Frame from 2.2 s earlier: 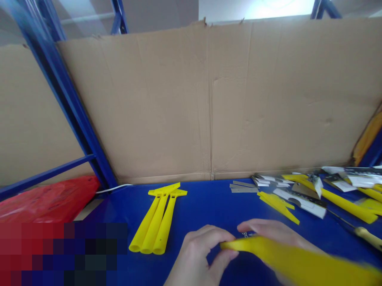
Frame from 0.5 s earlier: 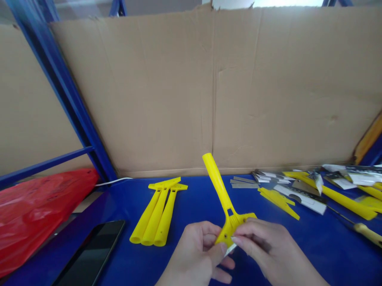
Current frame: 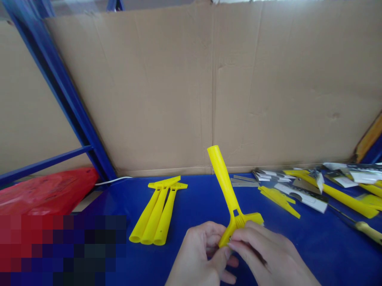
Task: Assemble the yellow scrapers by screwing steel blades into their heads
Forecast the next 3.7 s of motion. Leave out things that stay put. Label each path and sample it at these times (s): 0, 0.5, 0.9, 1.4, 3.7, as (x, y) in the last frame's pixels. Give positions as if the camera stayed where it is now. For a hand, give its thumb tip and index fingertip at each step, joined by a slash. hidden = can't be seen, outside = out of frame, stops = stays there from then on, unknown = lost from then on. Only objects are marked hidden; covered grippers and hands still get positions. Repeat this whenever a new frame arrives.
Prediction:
yellow scraper with steel blade: (233, 204) (237, 203) (236, 203) (228, 203) (222, 200)
small silver screw: hidden hidden hidden (227, 235) (220, 226)
left hand: (242, 247)/(235, 240) (237, 247)/(235, 237) (237, 245)/(234, 237) (234, 246)/(231, 238) (223, 231)/(220, 226)
right hand: (235, 238)/(229, 253) (246, 239)/(234, 251) (241, 242)/(237, 251) (233, 237)/(241, 254) unknown

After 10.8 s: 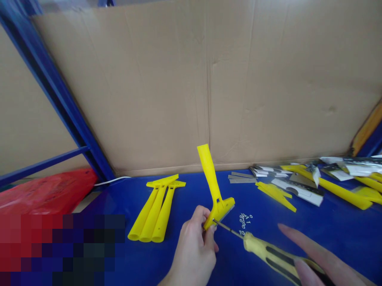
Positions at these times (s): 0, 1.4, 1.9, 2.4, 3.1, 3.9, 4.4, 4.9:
yellow scraper with steel blade: (215, 193) (207, 185) (205, 183) (216, 201) (203, 192) (249, 221) (242, 198) (231, 207)
small silver screw: (214, 220) (204, 211) (201, 205) hidden hidden hidden hidden (203, 214)
left hand: (214, 225)/(213, 224) (205, 217)/(205, 212) (205, 211)/(203, 206) (207, 201)/(205, 207) (182, 188)/(188, 186) (227, 247)/(233, 228) (226, 221)/(229, 228) (206, 203)/(209, 222)

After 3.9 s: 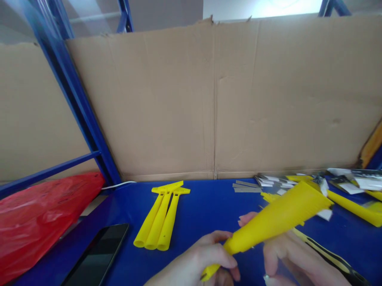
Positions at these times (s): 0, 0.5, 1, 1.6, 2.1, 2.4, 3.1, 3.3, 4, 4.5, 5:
yellow scraper with steel blade: (257, 232) (248, 208) (238, 216) (246, 250) (245, 249) (234, 242) (242, 255) (246, 254) (204, 205) (212, 203) (216, 199)
left hand: (235, 258)/(240, 239) (233, 231)/(236, 238) (214, 212)/(216, 231) (225, 220)/(223, 247) (226, 217)/(223, 239) (213, 217)/(214, 200) (224, 242)/(238, 229) (220, 235)/(235, 225) (215, 223)/(216, 217) (225, 221)/(227, 213) (233, 214)/(236, 208)

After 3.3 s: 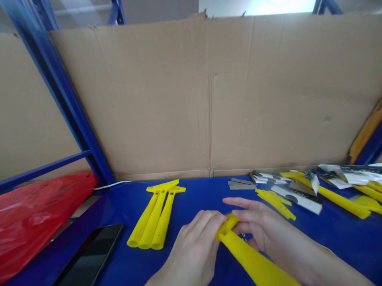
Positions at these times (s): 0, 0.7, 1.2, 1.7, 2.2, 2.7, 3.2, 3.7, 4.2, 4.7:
yellow scraper with steel blade: (240, 249) (198, 203) (207, 201) (211, 197) (208, 199) (209, 198) (209, 196) (208, 195) (202, 193) (203, 186)
yellow and black screwdriver: (295, 232) (295, 232) (295, 232) (295, 232) (295, 232) (295, 232) (295, 232) (295, 232) (291, 231) (275, 218)
small silver screw: hidden hidden (227, 204) (224, 201) hidden hidden hidden hidden (215, 198) (215, 191)
left hand: (215, 232)/(229, 222) (210, 221)/(211, 214) (220, 218)/(222, 210) (228, 212)/(231, 205) (226, 213)/(228, 210) (228, 215)/(228, 210) (228, 213)/(227, 209) (223, 211)/(225, 205) (215, 204)/(215, 198) (215, 198)/(215, 192)
right hand: (235, 212)/(226, 200) (244, 241)/(245, 246) (228, 205)/(227, 208) (226, 203)/(223, 209) (224, 207)/(220, 217) (223, 208)/(224, 214) (224, 207)/(223, 209) (223, 203)/(227, 205) (273, 219)/(273, 215) unknown

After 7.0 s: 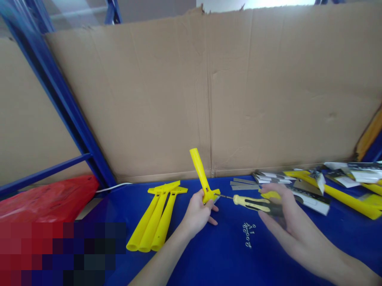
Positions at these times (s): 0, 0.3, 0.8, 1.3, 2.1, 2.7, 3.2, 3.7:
right hand: (263, 206)/(261, 190) (265, 202)/(263, 188) (264, 207)/(262, 195) (263, 206)/(261, 193) (264, 206)/(261, 188) (262, 205)/(259, 188) (266, 199)/(261, 187) (263, 202)/(260, 183)

